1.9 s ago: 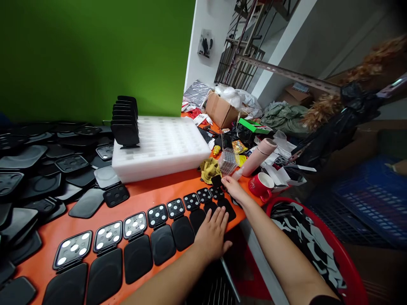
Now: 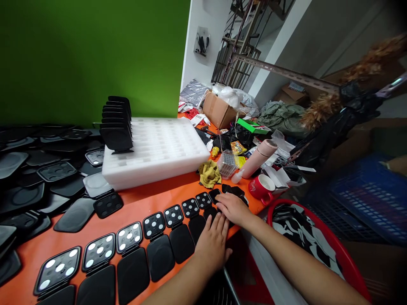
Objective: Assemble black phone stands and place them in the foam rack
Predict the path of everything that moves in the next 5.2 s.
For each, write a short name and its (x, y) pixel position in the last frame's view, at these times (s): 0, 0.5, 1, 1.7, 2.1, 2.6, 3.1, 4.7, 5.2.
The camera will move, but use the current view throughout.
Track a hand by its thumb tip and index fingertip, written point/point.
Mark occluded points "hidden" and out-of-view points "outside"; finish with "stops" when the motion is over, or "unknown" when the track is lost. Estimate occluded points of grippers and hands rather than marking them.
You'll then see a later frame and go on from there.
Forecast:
black square cover pad: hidden hidden (239, 199) (234, 196) (203, 200) stops
left hand: (235, 249)/(230, 220) (235, 254)/(230, 221) (236, 249)/(233, 219) (226, 249)/(217, 219) unknown
right hand: (219, 202)/(215, 199) (213, 202)/(209, 198) (239, 205)/(243, 199) (235, 198)/(238, 202) (205, 196)/(210, 201) (205, 196)/(209, 201) (203, 198)/(209, 198) (231, 194)/(231, 190) (231, 193)/(235, 188)

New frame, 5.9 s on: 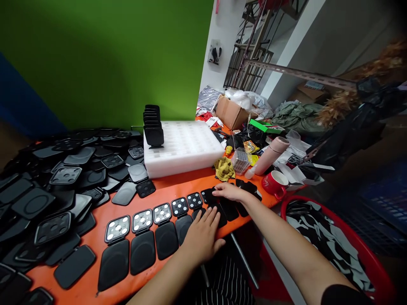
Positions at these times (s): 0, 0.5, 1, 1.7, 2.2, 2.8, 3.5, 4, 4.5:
black square cover pad: hidden hidden hidden hidden hidden (253, 191) (195, 200) stops
right hand: (213, 194)/(219, 196) (210, 194)/(217, 194) (209, 194)/(214, 196) (209, 203)/(206, 198) (223, 191)/(219, 190) (253, 198)/(252, 189) (197, 197)/(203, 200) stops

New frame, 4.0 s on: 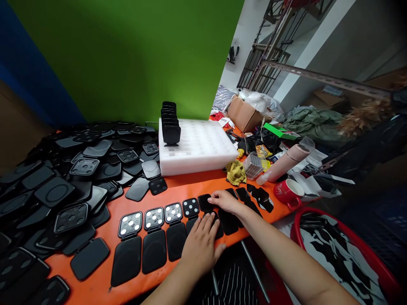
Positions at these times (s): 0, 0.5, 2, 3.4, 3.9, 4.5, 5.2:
black square cover pad: hidden hidden hidden (217, 205) (190, 208) stops
right hand: (209, 200)/(213, 204) (206, 200)/(212, 201) (204, 205)/(200, 202) (223, 200)/(225, 205) (193, 204)/(199, 207) (191, 204)/(197, 204) (194, 216)/(190, 211)

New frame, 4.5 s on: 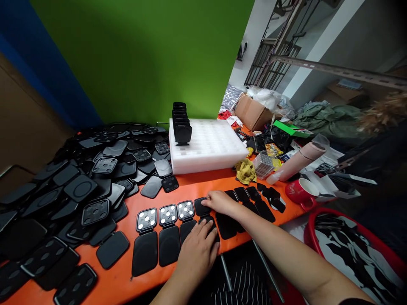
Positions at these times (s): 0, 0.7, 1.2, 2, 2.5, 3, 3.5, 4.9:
black square cover pad: hidden hidden (278, 200) (193, 225) (189, 210) (186, 210) stops
left hand: (217, 242)/(219, 229) (216, 242)/(221, 227) (214, 245)/(218, 233) (190, 225)/(193, 227) (197, 246)/(200, 237) (196, 242)/(199, 232) (196, 243)/(199, 232) (169, 234)/(174, 241)
right hand: (203, 201)/(209, 202) (207, 212)/(202, 208) (281, 207)/(282, 201) (200, 219)/(203, 224) (192, 203)/(196, 206) (188, 202)/(191, 205) (188, 202)/(190, 205) (178, 225)/(181, 227)

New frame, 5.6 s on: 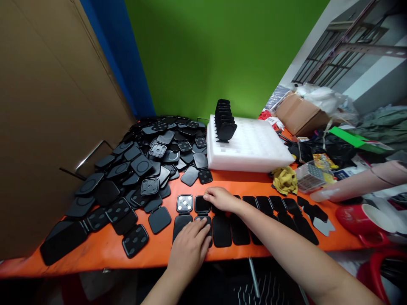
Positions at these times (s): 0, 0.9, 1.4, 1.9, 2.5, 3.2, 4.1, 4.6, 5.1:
black square cover pad: hidden hidden hidden (317, 208) (271, 200) (185, 204) (183, 204) (183, 203) (176, 210)
black folding phone stand: (184, 214) (184, 214) (184, 214) (184, 214) (184, 214) (184, 214) (184, 214) (184, 214) (180, 222)
left hand: (207, 237)/(211, 226) (208, 237)/(211, 227) (210, 241)/(212, 227) (188, 242)/(190, 229) (189, 236)/(193, 225) (191, 233)/(195, 223) (190, 233)/(195, 224) (189, 233)/(194, 222) (175, 217)/(172, 205)
right hand: (205, 196)/(206, 200) (214, 211)/(205, 208) (257, 213)/(249, 207) (317, 209)/(317, 205) (272, 199)/(270, 197) (184, 198)/(184, 200) (185, 213)/(179, 206) (185, 201)/(189, 195) (181, 208)/(180, 209)

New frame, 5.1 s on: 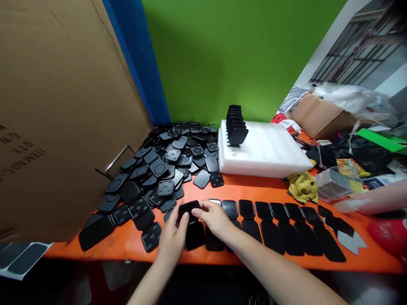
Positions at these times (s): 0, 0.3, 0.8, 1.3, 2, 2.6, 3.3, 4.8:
black square cover pad: (189, 211) (196, 215) (204, 220) (209, 225) (214, 266) (215, 267) (220, 212) (236, 141)
black folding phone stand: (192, 223) (199, 231) (209, 234) (214, 241) (216, 287) (216, 290) (228, 227) (236, 144)
left hand: (188, 218)/(185, 207) (196, 217)/(194, 214) (206, 223)/(203, 220) (210, 228)/(207, 225) (211, 268)/(211, 270) (213, 264)/(208, 274) (229, 221)/(218, 209) (212, 221)/(215, 212)
right hand: (193, 210)/(193, 211) (198, 215)/(199, 217) (209, 216)/(209, 218) (216, 219)/(211, 223) (219, 259)/(214, 261) (221, 269)/(213, 264) (245, 248)/(237, 238) (240, 139)/(237, 138)

